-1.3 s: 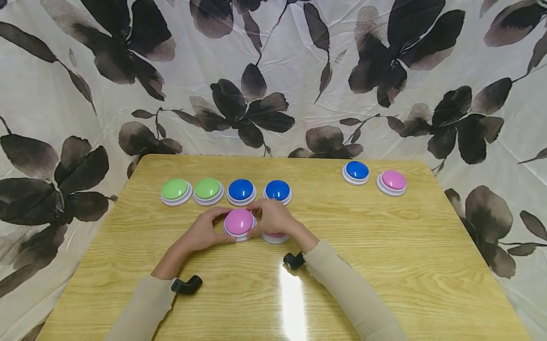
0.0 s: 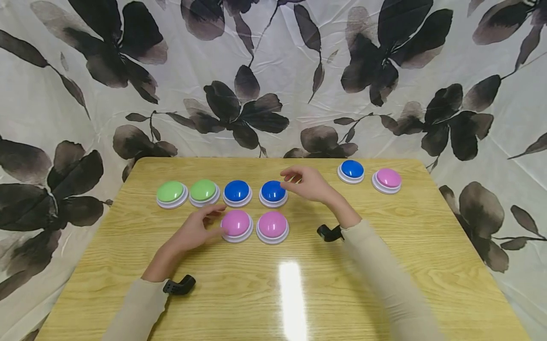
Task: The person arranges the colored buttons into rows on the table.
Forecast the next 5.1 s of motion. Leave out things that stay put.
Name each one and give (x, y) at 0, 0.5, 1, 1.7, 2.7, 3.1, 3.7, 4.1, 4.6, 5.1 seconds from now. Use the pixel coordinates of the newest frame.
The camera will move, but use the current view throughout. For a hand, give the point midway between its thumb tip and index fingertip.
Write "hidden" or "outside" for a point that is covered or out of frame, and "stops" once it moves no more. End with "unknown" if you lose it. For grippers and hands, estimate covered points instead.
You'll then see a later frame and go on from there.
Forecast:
blue button with white base: (351, 170) (351, 170) (351, 170) (351, 170) (351, 168) (349, 170) (349, 175) (344, 180) (341, 185) (340, 190)
left hand: (221, 217) (237, 210) (274, 214) (302, 219) (311, 216) (310, 213) (313, 207) (314, 204) (316, 197) (316, 192)
right hand: (274, 180) (308, 165) (335, 160) (346, 167) (342, 170) (340, 171) (340, 176) (336, 180) (332, 185) (330, 191)

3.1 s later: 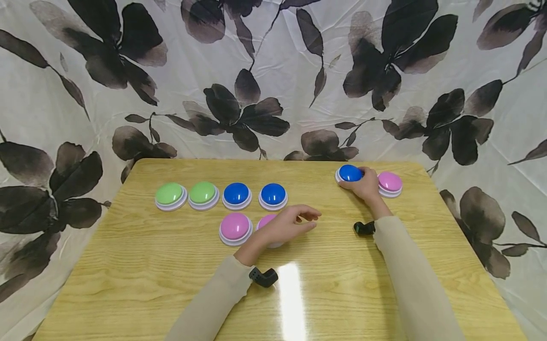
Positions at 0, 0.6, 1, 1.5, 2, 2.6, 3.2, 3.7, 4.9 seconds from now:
blue button with white base: (350, 175) (349, 181) (345, 187) (342, 192) (341, 198) (338, 205) (325, 212) (308, 217) (248, 228)
left hand: (310, 218) (313, 211) (314, 208) (316, 200) (316, 196) (320, 201) (311, 208) (298, 212) (241, 223)
right hand: (341, 174) (340, 180) (336, 183) (332, 188) (330, 195) (326, 202) (317, 208) (304, 214) (248, 224)

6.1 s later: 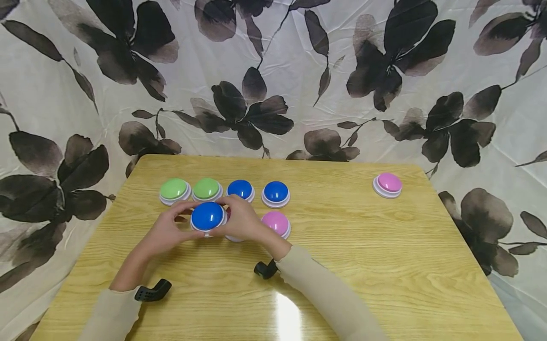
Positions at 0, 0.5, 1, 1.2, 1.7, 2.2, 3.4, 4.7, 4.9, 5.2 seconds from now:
left hand: (198, 217) (192, 217) (191, 216) (191, 216) (192, 219) (192, 220) (190, 218) (234, 207) (244, 209) (258, 209)
right hand: (204, 216) (198, 217) (198, 215) (199, 214) (200, 216) (199, 217) (198, 214) (282, 187) (298, 187) (322, 184)

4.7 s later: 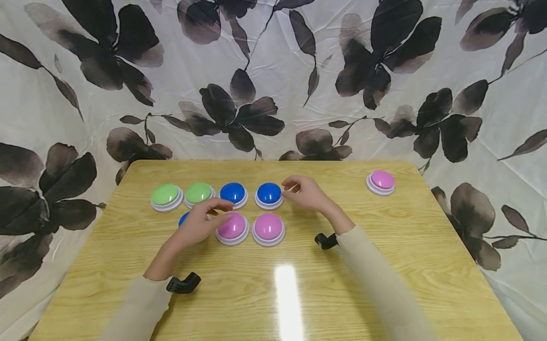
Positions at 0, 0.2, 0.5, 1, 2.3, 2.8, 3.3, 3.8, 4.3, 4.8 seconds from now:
pink button with white base: (381, 182) (381, 182) (381, 182) (381, 182) (381, 181) (381, 181) (380, 181) (378, 183) (369, 185) (357, 193)
left hand: (226, 210) (236, 212) (250, 213) (269, 215) (303, 218) (306, 217) (311, 213) (313, 209) (316, 205) (317, 200)
right hand: (275, 189) (290, 188) (314, 184) (346, 175) (374, 179) (373, 182) (372, 183) (368, 183) (359, 185) (348, 194)

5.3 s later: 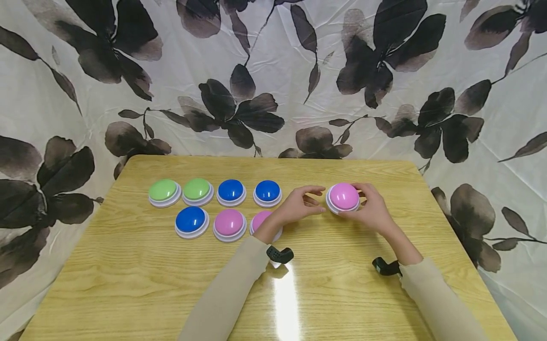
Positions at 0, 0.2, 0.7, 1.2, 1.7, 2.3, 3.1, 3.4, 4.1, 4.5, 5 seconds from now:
pink button with white base: (343, 198) (339, 201) (332, 206) (323, 213) (308, 219) (287, 222) (245, 218) (227, 214) (195, 213) (176, 211) (162, 207)
left hand: (317, 199) (317, 199) (314, 204) (308, 211) (295, 217) (274, 222) (234, 218) (216, 215) (184, 212) (165, 211) (154, 209)
right hand: (335, 199) (330, 202) (323, 207) (314, 214) (300, 221) (279, 224) (237, 218) (219, 215) (191, 213) (172, 211) (159, 207)

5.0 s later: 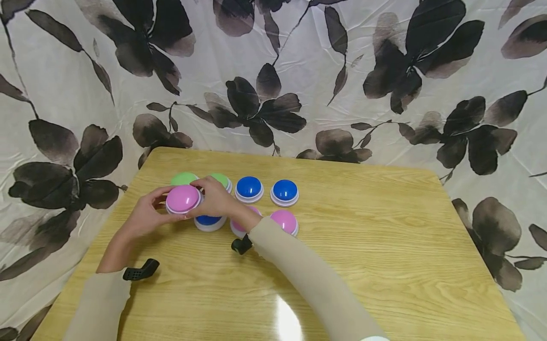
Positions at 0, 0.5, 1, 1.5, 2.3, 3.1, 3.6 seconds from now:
pink button with white base: (184, 200) (178, 197) (175, 200) (174, 205) (175, 208) stops
left hand: (176, 201) (169, 196) (167, 199) (166, 204) (166, 207) stops
right hand: (181, 199) (177, 195) (175, 199) (174, 204) (174, 206) stops

